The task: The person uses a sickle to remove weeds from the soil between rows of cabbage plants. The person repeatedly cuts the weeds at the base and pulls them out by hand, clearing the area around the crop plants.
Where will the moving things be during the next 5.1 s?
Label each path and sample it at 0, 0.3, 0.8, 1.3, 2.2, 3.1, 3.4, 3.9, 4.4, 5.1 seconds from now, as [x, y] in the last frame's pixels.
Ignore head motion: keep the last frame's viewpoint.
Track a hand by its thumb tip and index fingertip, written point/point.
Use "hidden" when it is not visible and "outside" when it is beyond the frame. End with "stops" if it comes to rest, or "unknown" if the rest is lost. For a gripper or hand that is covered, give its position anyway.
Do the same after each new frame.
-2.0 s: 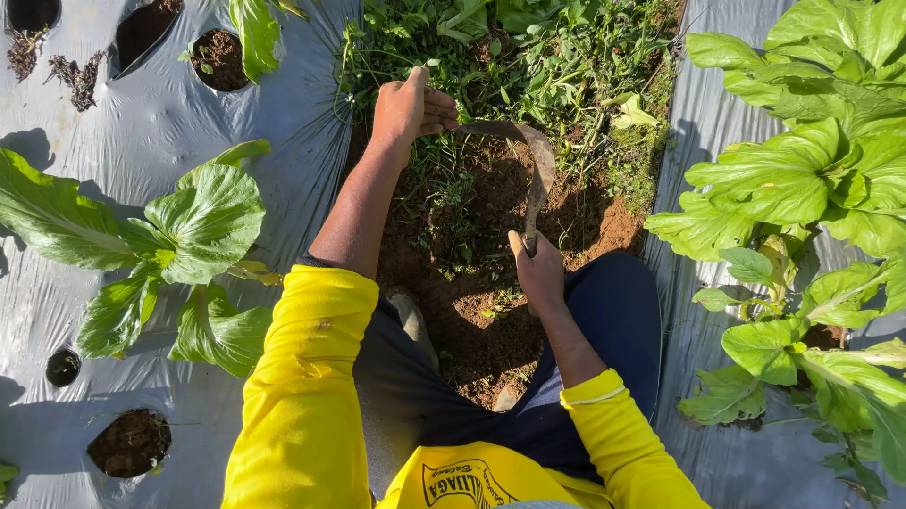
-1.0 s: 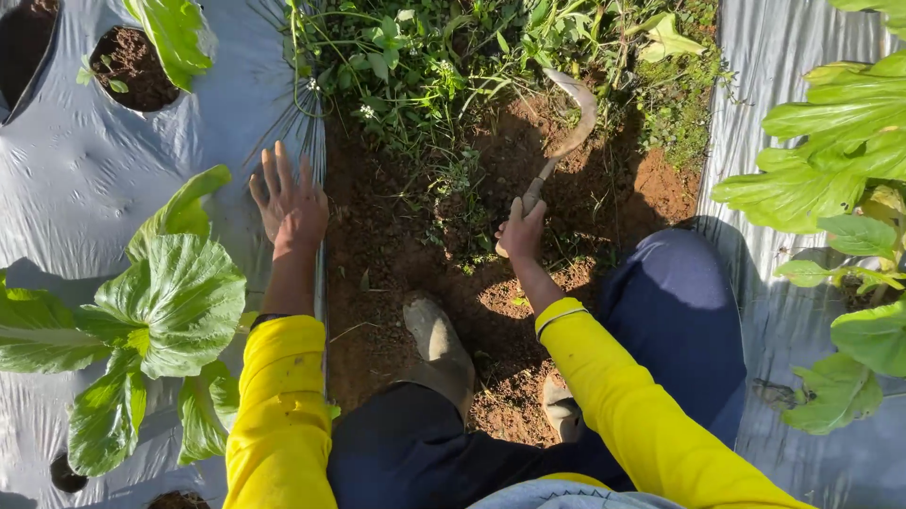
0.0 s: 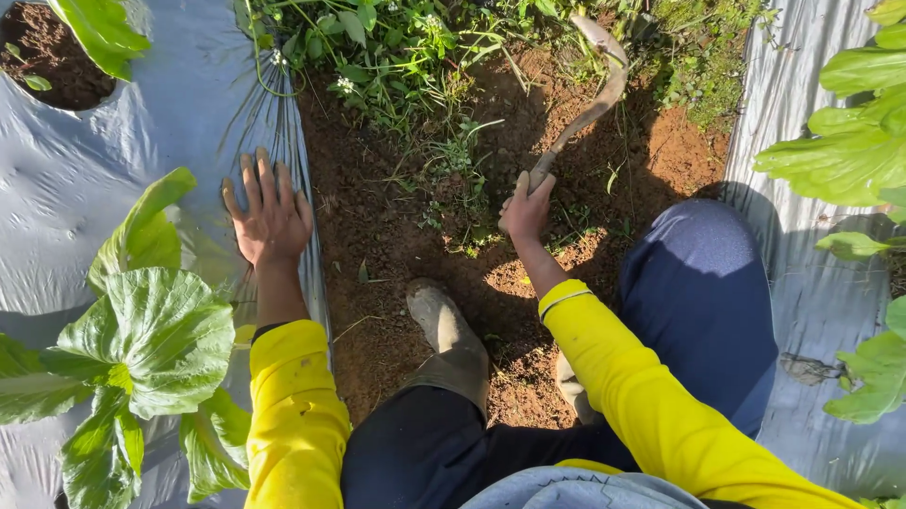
curved sickle with wooden handle: [587, 116] [503, 162] [499, 160] [499, 152] [517, 146] [475, 195] [529, 118] [488, 149] [512, 153] [473, 171]
right hand: [529, 175]/[545, 173] [489, 226]/[496, 226] [490, 229]/[501, 226] [500, 224]/[510, 221] [499, 218]/[506, 217] [478, 253]/[486, 245] [503, 203]/[519, 195] [489, 234]/[499, 229] [497, 233]/[509, 232] [490, 253]/[502, 235]

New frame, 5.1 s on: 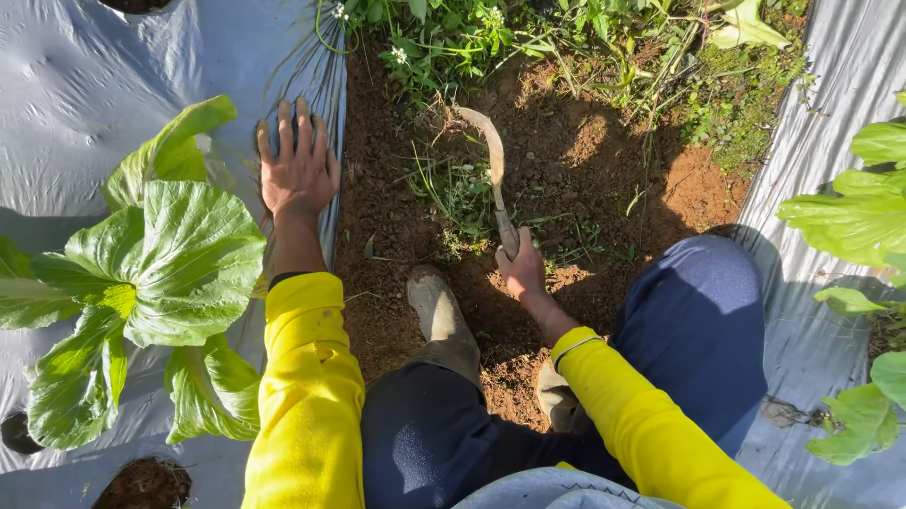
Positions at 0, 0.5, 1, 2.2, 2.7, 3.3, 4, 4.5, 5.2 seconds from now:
curved sickle with wooden handle: [497, 168] [531, 134] [542, 159] [554, 178] [559, 171] [567, 170] [571, 165] [587, 155] [617, 101]
left hand: [331, 147]/[318, 114] [347, 135]/[329, 114] [515, 148]/[487, 103] [524, 159]/[500, 156] [526, 154]/[508, 165] [529, 152]/[507, 164] [531, 144]/[505, 137] [528, 136]/[500, 134] [507, 197]/[467, 162]
right hand: [498, 252]/[512, 237] [559, 210]/[560, 199] [561, 226]/[580, 235] [559, 234]/[570, 222] [561, 231]/[572, 213] [564, 225]/[573, 209] [566, 221]/[576, 205] [577, 216]/[582, 197] [601, 205]/[594, 198]

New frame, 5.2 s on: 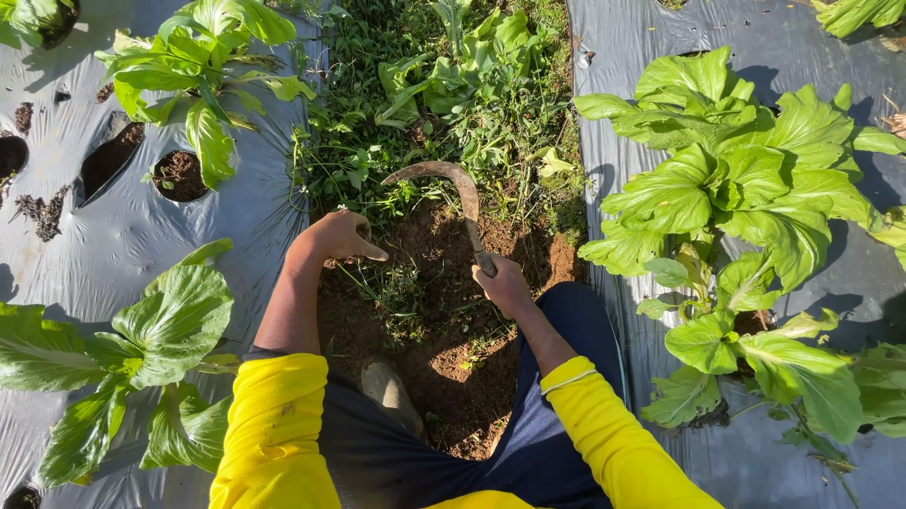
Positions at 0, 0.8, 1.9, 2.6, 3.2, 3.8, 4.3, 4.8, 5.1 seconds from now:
curved sickle with wooden handle: [470, 206] [465, 208] [466, 213] [469, 209] [469, 211] [469, 210] [468, 210] [468, 214] [471, 233]
left hand: [387, 258]/[366, 245] [365, 259]/[366, 238] [372, 242]/[368, 226] [371, 234]/[365, 226] [361, 235]/[365, 227] [382, 232]/[379, 219] [385, 233]/[377, 234] [397, 242]/[379, 245] [383, 255]/[363, 241]

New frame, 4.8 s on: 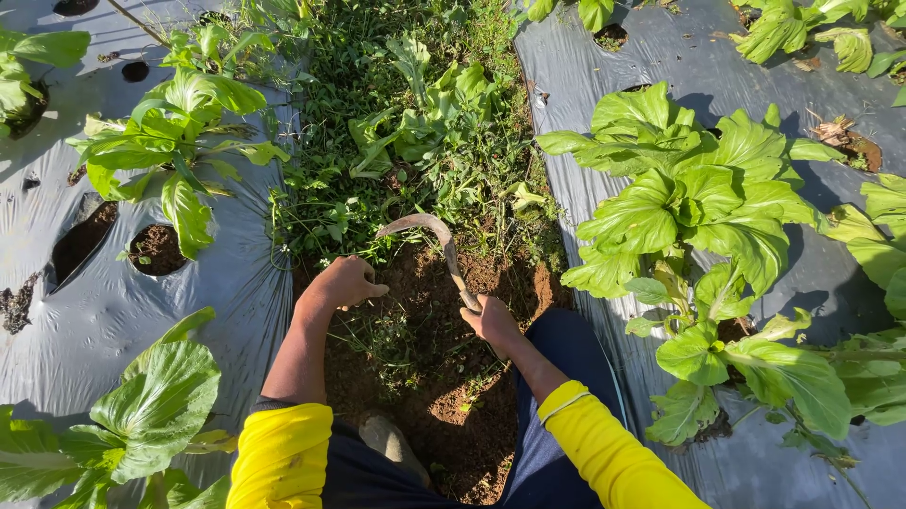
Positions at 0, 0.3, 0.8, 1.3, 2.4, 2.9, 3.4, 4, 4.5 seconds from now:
curved sickle with wooden handle: [450, 252] [455, 269] [422, 288] [410, 291] [407, 295] [413, 275] [410, 278] [415, 265] [398, 274]
left hand: [383, 287]/[366, 292] [371, 303]/[350, 290] [288, 336]/[277, 316] [271, 336]/[264, 314] [270, 334]/[263, 314] [267, 339]/[260, 319] stops
right hand: [462, 309]/[473, 313] [462, 321]/[469, 322] [424, 340]/[437, 331] [404, 343]/[411, 341] [406, 341]/[418, 338] [407, 317]/[419, 311] [407, 318]/[429, 311] [416, 307]/[425, 302] [403, 319]/[420, 307]

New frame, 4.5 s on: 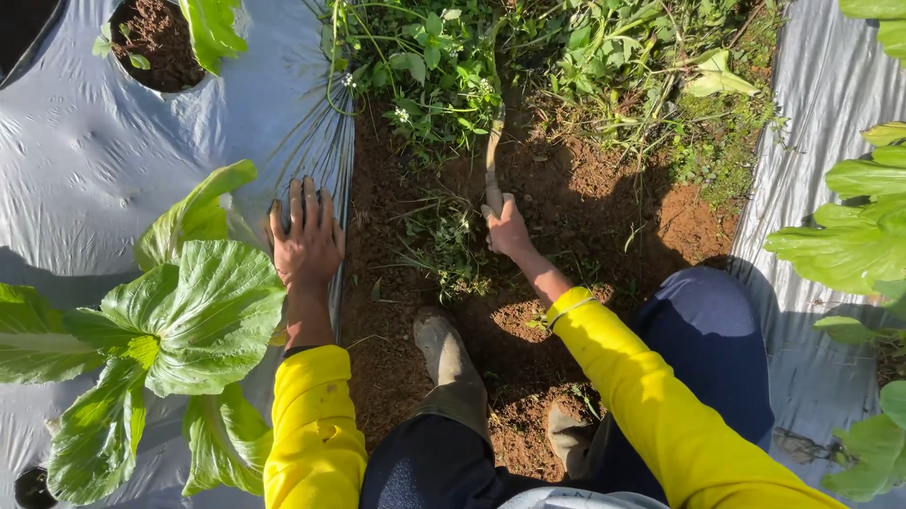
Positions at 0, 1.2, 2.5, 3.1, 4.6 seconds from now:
curved sickle with wooden handle: [493, 146] [532, 120] [494, 146] [489, 180] [483, 204]
right hand: [489, 209]/[508, 195] [507, 187]/[531, 178] [481, 185]/[490, 184] [482, 237]/[493, 234] [480, 262]/[488, 262]

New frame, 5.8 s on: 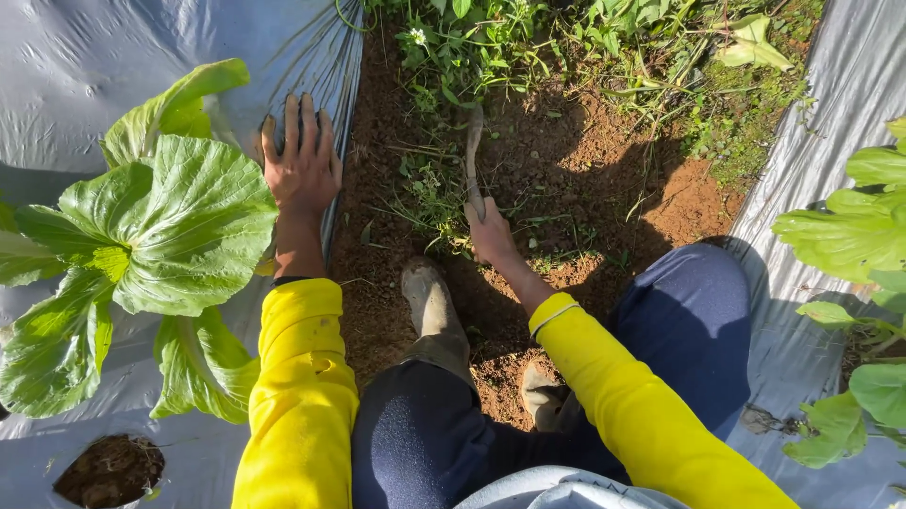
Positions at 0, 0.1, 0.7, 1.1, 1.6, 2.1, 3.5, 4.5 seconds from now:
curved sickle with wooden handle: [471, 153] [473, 164] [570, 71] [474, 148] [552, 53] [473, 151] [444, 127] [502, 121]
right hand: [469, 204]/[474, 202] [467, 224]/[473, 222] [536, 155]/[550, 154] [468, 226]/[490, 211] [516, 141]/[527, 139] [479, 227]/[497, 207] [440, 191]/[453, 181] [502, 200]/[514, 188]

